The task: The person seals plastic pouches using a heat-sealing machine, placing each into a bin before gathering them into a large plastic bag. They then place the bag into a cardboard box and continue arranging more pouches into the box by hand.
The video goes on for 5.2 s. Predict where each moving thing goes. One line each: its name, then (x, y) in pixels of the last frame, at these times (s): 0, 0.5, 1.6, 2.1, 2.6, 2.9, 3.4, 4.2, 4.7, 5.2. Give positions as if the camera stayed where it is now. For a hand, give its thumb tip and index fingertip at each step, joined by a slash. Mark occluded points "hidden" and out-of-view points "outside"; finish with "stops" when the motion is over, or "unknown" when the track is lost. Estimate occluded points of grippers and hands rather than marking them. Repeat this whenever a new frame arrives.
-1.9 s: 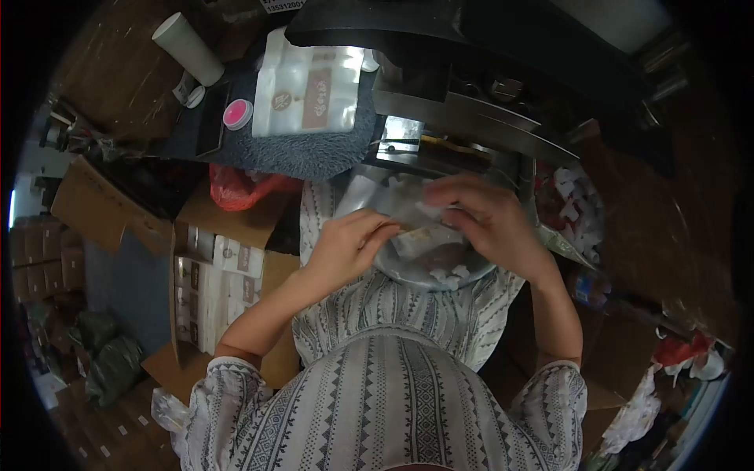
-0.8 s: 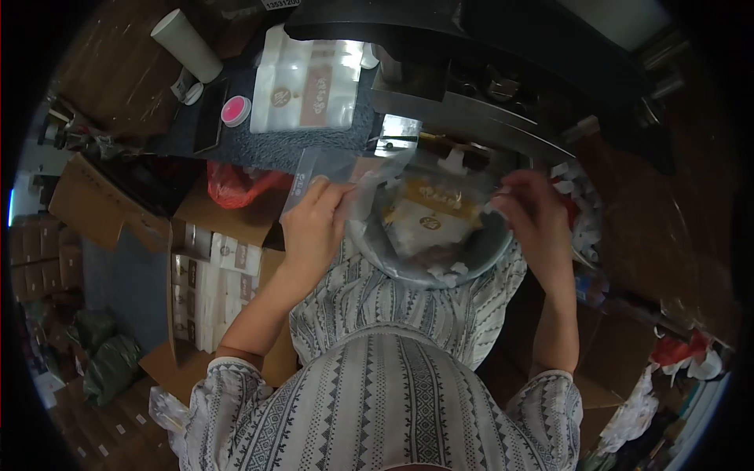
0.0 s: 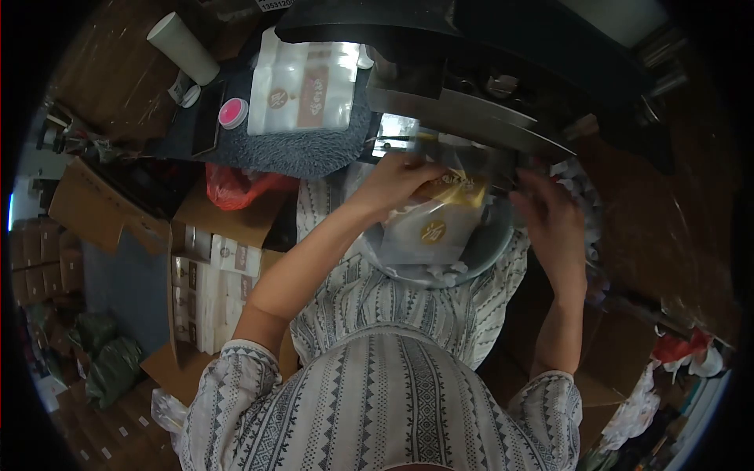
stack of printed plastic pouches: (305, 74) (305, 74) (284, 67) (287, 70) (305, 88) stops
printed plastic pouch: (302, 100) (306, 133) (437, 203) (437, 203) hidden hidden hidden hidden hidden hidden
printed plastic pouch: hidden hidden hidden (304, 132) (347, 190) (408, 211) (439, 205) hidden hidden hidden
printed plastic pouch: hidden hidden hidden hidden (302, 134) (302, 134) (302, 134) (410, 211) (437, 205) (437, 205)
printed plastic pouch: hidden hidden hidden hidden hidden hidden hidden (302, 134) (302, 134) (333, 190)
white plastic spout: hidden (542, 191) hidden (451, 169) hidden hidden hidden hidden hidden hidden
white plastic spout: hidden hidden hidden hidden hidden hidden hidden (451, 178) (453, 165) (455, 151)
left hand: (442, 169)/(442, 177) (327, 172)/(319, 151) (333, 80)/(331, 81) (331, 120)/(309, 95) (339, 205)/(345, 189) (396, 234)/(397, 226) (394, 152)/(379, 138) (405, 222)/(404, 219) (355, 150)/(339, 136) (332, 198)/(336, 186)
right hand: (511, 201)/(520, 171) (550, 199)/(551, 183) (559, 203)/(559, 189) (554, 198)/(558, 183) (463, 206)/(455, 184) (447, 214)/(438, 187) (548, 203)/(553, 188) (437, 205)/(450, 172) (554, 191)/(556, 179) (488, 197)/(487, 177)

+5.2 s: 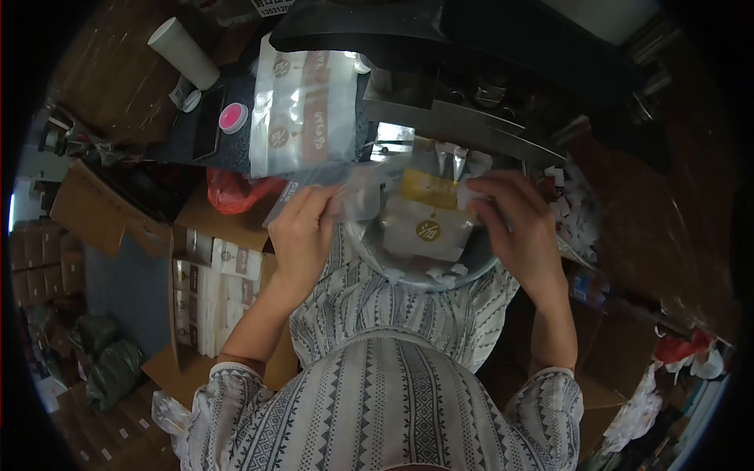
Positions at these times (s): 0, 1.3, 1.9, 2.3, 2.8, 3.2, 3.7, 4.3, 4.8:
printed plastic pouch: (330, 194) (431, 209) hidden hidden hidden hidden hidden hidden hidden
printed plastic pouch: (303, 137) (320, 190) (434, 212) (436, 204) hidden hidden hidden hidden hidden
printed plastic pouch: hidden hidden (301, 135) (304, 146) (391, 206) (435, 221) (435, 208) hidden hidden
printed plastic pouch: hidden hidden hidden hidden (300, 125) (300, 125) (309, 152) (432, 219) (437, 206)
printed plastic pouch: hidden hidden hidden hidden hidden hidden hidden (301, 124) (305, 143)
left hand: (330, 202)/(334, 190) (313, 199)/(319, 186) (427, 169)/(432, 178) (338, 181)/(330, 154) (379, 226)/(380, 218) (432, 176)/(433, 188) (310, 184)/(311, 173) (425, 201)/(424, 209) (333, 177)/(324, 151)
right hand: (484, 200)/(482, 180) (463, 206)/(455, 174) (503, 197)/(505, 174) (547, 206)/(551, 192) (440, 211)/(428, 189) (540, 181)/(549, 160) (549, 199)/(556, 183) (493, 195)/(495, 170) (543, 203)/(545, 189)

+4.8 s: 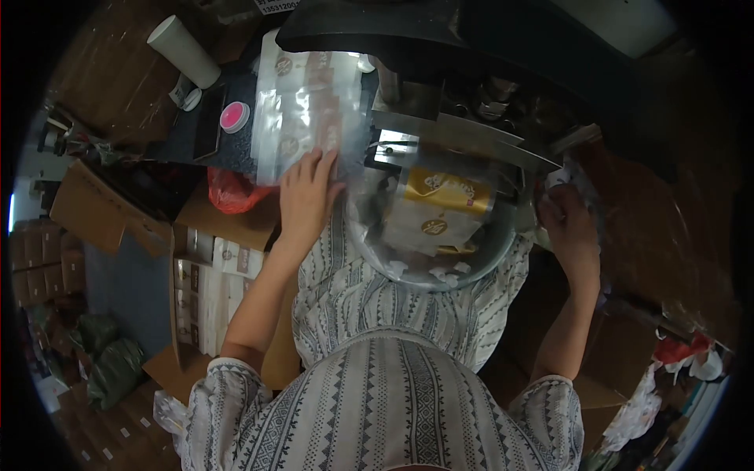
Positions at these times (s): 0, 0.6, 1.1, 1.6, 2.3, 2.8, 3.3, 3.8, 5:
printed plastic pouch: (309, 144) (416, 234) (439, 213) (439, 213) hidden hidden hidden hidden hidden
printed plastic pouch: hidden (306, 129) (308, 132) (349, 197) (439, 215) (439, 215) hidden hidden hidden
printed plastic pouch: hidden hidden hidden (306, 124) (306, 124) (336, 196) (440, 215) (442, 208) hidden
printed plastic pouch: hidden hidden hidden hidden hidden (306, 124) (306, 124) (307, 156) (443, 206)
white plastic spout: hidden (446, 173) (451, 165) (456, 157) hidden hidden hidden hidden hidden
left hand: (337, 178)/(327, 152) (411, 219)/(411, 213) (351, 150)/(330, 125) (341, 206)/(345, 195) (406, 161)/(398, 159) (332, 205)/(333, 193) (441, 169)/(442, 182) (322, 190)/(321, 170) (327, 71)/(311, 58)
right hand: (548, 206)/(550, 192) (458, 198)/(464, 175) (549, 198)/(553, 183) (471, 209)/(474, 180) (558, 202)/(561, 191) (460, 207)/(451, 183) (527, 210)/(525, 185) (529, 212)/(525, 185) (570, 202)/(574, 189)

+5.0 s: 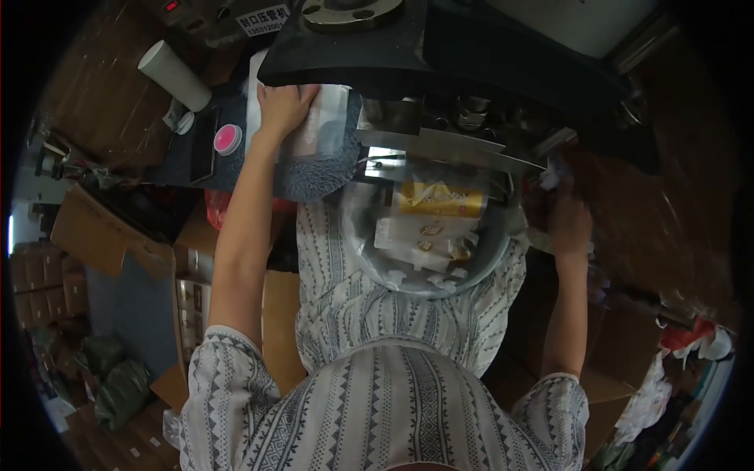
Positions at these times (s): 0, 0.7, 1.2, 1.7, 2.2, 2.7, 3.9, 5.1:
printed plastic pouch: hidden (315, 193) (409, 233) (438, 221) (438, 221) hidden hidden hidden
printed plastic pouch: hidden hidden (301, 166) (301, 166) (361, 230) (431, 226) hidden hidden
printed plastic pouch: hidden hidden hidden hidden (297, 136) (297, 136) (429, 227) hidden
white plastic spout: hidden hidden (448, 198) (444, 183) (440, 168) hidden hidden hidden
left hand: (314, 89)/(298, 77) (320, 219)/(323, 202) (413, 241)/(411, 235) (344, 164)/(332, 152) (341, 232)/(343, 226) (433, 191)/(435, 200) (426, 191)/(428, 200) (317, 213)/(316, 196)
right hand: (561, 201)/(564, 187) (517, 207)/(521, 193) (444, 224)/(444, 196) (543, 210)/(545, 201) (422, 221)/(420, 200) (530, 192)/(537, 180) (522, 204)/(530, 183) (530, 208)/(534, 193)

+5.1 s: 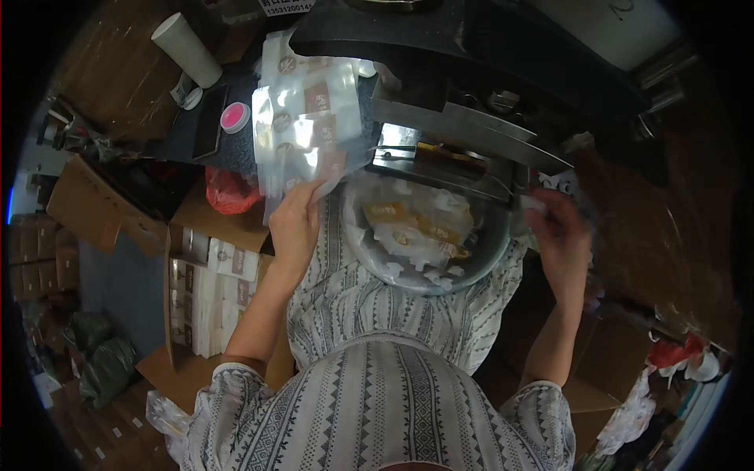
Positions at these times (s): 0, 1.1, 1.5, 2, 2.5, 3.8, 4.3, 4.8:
printed plastic pouch: (312, 174) (441, 211) (441, 211) hidden hidden hidden hidden hidden
printed plastic pouch: hidden (309, 152) (309, 152) (309, 152) (309, 155) (431, 228) (439, 219) (439, 219)
printed plastic pouch: hidden hidden hidden hidden hidden (307, 122) (316, 137) (355, 205)
white plastic spout: (531, 204) (482, 181) (469, 176) hidden hidden hidden hidden hidden
left hand: (322, 199)/(322, 181) (408, 245)/(399, 232) (414, 243)/(401, 233) (402, 285)/(393, 280) (336, 179)/(330, 149) (434, 201)/(433, 204) (344, 168)/(335, 140) (349, 218)/(356, 205)
right hand: (537, 211)/(541, 197) (412, 274)/(416, 245) (406, 247)/(406, 224) (494, 283)/(490, 268) (542, 202)/(544, 188) (495, 203)/(508, 185) (537, 210)/(541, 198) (464, 206)/(462, 184)

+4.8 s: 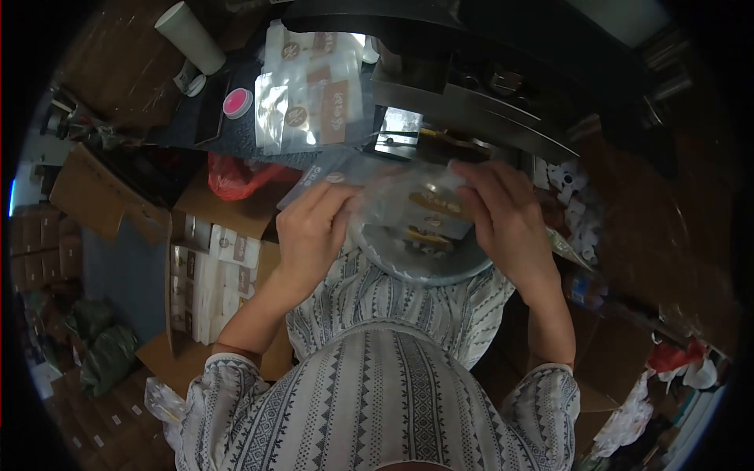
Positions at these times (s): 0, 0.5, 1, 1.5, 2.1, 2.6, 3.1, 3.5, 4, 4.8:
printed plastic pouch: (353, 188) (441, 205) (440, 203) hidden hidden hidden hidden hidden hidden hidden
printed plastic pouch: (316, 115) (316, 115) (315, 139) (325, 154) (356, 166) (359, 169) (391, 197) (440, 203) (440, 204) hidden
printed plastic pouch: hidden hidden hidden (309, 105) (309, 105) (309, 105) (309, 105) (309, 105) (308, 133) (404, 203)
white plastic spout: hidden hidden hidden hidden hidden hidden hidden hidden (542, 190) (463, 204)
left hand: (348, 202)/(354, 189) (434, 174)/(437, 176) (330, 172)/(327, 143) (327, 173)/(323, 172) (350, 185)/(348, 183) (354, 191)/(352, 187) (379, 214)/(378, 205) (434, 180)/(431, 179) (330, 169)/(327, 145) (402, 211)/(402, 204)
right hand: (465, 191)/(463, 169) (535, 190)/(537, 171) (547, 190)/(549, 173) (550, 202)/(547, 178) (545, 210)/(537, 187) (562, 203)/(566, 188) (468, 209)/(467, 190) (516, 201)/(525, 175) (541, 200)/(545, 182) (470, 211)/(470, 187)

